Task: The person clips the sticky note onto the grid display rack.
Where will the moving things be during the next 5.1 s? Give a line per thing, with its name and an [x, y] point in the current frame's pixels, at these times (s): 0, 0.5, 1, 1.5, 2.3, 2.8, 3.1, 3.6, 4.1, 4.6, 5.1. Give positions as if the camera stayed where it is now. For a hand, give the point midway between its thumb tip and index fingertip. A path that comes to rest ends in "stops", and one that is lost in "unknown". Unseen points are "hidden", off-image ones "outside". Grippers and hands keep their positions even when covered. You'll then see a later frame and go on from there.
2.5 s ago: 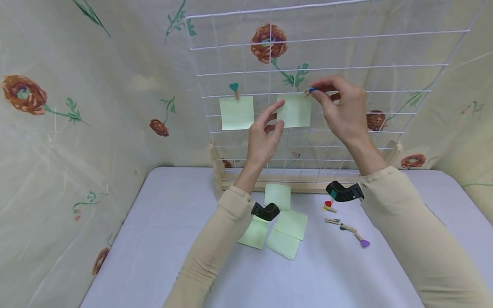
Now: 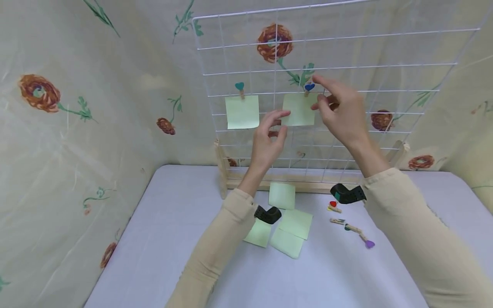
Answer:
light green sticky note: [258, 234] [258, 234] [258, 234] [258, 234] [258, 234] [258, 234] [258, 234] [255, 231] [255, 232] [258, 223] [259, 207]
left hand: [294, 122] [288, 140] [268, 173] [255, 193] [261, 201] [268, 209] [269, 210] [265, 209] [266, 215] [262, 208] [257, 198]
right hand: [320, 91] [344, 134] [355, 181] [379, 214] [382, 221] [379, 221] [378, 221] [377, 221] stops

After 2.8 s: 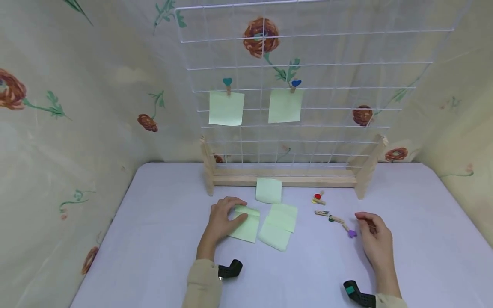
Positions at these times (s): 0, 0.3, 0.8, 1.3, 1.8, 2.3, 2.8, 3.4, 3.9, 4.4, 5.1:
light green sticky note: [245, 228] [245, 228] [245, 228] [245, 228] [247, 219] [248, 204] [254, 192] [252, 179] [244, 169] [240, 158] [237, 152]
left hand: [256, 205] [257, 205] [253, 205] [254, 210] [250, 204] [245, 194] [250, 188] [248, 175] [242, 167] [238, 160] [236, 157]
right hand: [361, 212] [360, 211] [359, 211] [358, 212] [357, 212] [356, 211] [348, 211] [345, 216] [346, 219] [349, 215] [347, 218]

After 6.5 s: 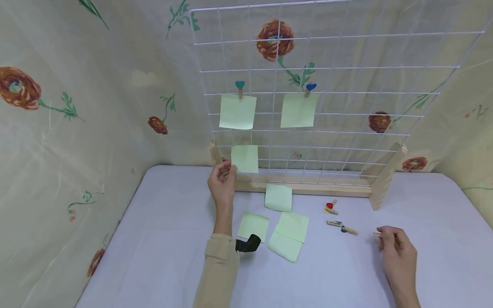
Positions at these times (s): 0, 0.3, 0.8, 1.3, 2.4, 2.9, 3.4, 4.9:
light green sticky note: [245, 159] [245, 159] [246, 159] [246, 159] [251, 160] [257, 159] [257, 159] [261, 159]
clothespin with purple heart: [380, 234] [370, 228] [343, 217] [325, 201] [301, 182] [297, 176] [291, 171] [276, 154]
left hand: [244, 164] [244, 164] [244, 163] [244, 163] [249, 163] [254, 163] stops
right hand: [381, 224] [371, 218] [346, 211] [331, 196] [308, 179] [303, 174] [297, 170] [284, 152]

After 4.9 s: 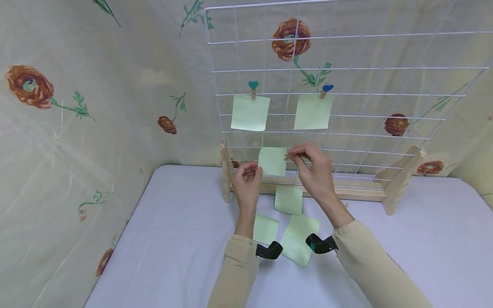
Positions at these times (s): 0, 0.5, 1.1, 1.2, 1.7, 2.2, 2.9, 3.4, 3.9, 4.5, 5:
clothespin with purple heart: [288, 157] [283, 152] [279, 150] [278, 150] [275, 150] [274, 148] stops
right hand: [296, 154] [291, 149] [285, 147] [285, 147] [283, 148] [280, 146] [280, 146] [281, 147] [280, 148] [281, 149] [297, 177]

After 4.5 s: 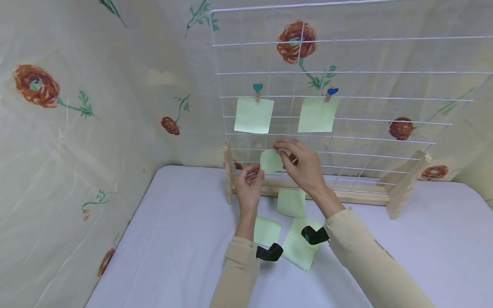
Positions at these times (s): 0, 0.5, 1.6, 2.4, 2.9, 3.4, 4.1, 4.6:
light green sticky note: [267, 231] [267, 231] [267, 231] [267, 231] [267, 236] [269, 238] [276, 215] [296, 201]
left hand: [270, 167] [270, 170] [278, 180] [278, 205] [279, 220] [277, 217] [277, 202] [291, 195]
right hand: [284, 151] [300, 179] [357, 213] [371, 220] [375, 219] [374, 219] [370, 219] [358, 224]

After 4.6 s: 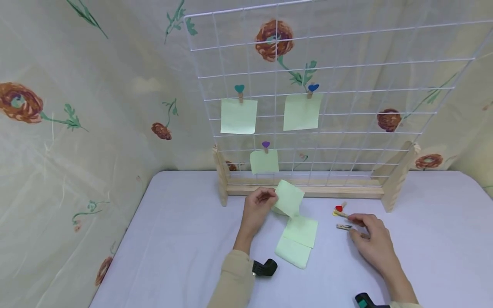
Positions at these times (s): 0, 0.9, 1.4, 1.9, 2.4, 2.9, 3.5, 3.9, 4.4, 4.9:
light green sticky note: [288, 198] [298, 168] [300, 165] [298, 164] [299, 163] [297, 163] [298, 162] [300, 161] stops
clothespin with light blue heart: [344, 227] [353, 220] [363, 218] [371, 213] [368, 208] [360, 201] [344, 184] [339, 176] [333, 170] [327, 166]
left hand: [284, 193] [297, 173] [296, 170] [298, 171] [299, 171] stops
right hand: [353, 218] [355, 213] [364, 210] [372, 207] [371, 204] [365, 198] [349, 183] [344, 174] [339, 169] [332, 166]

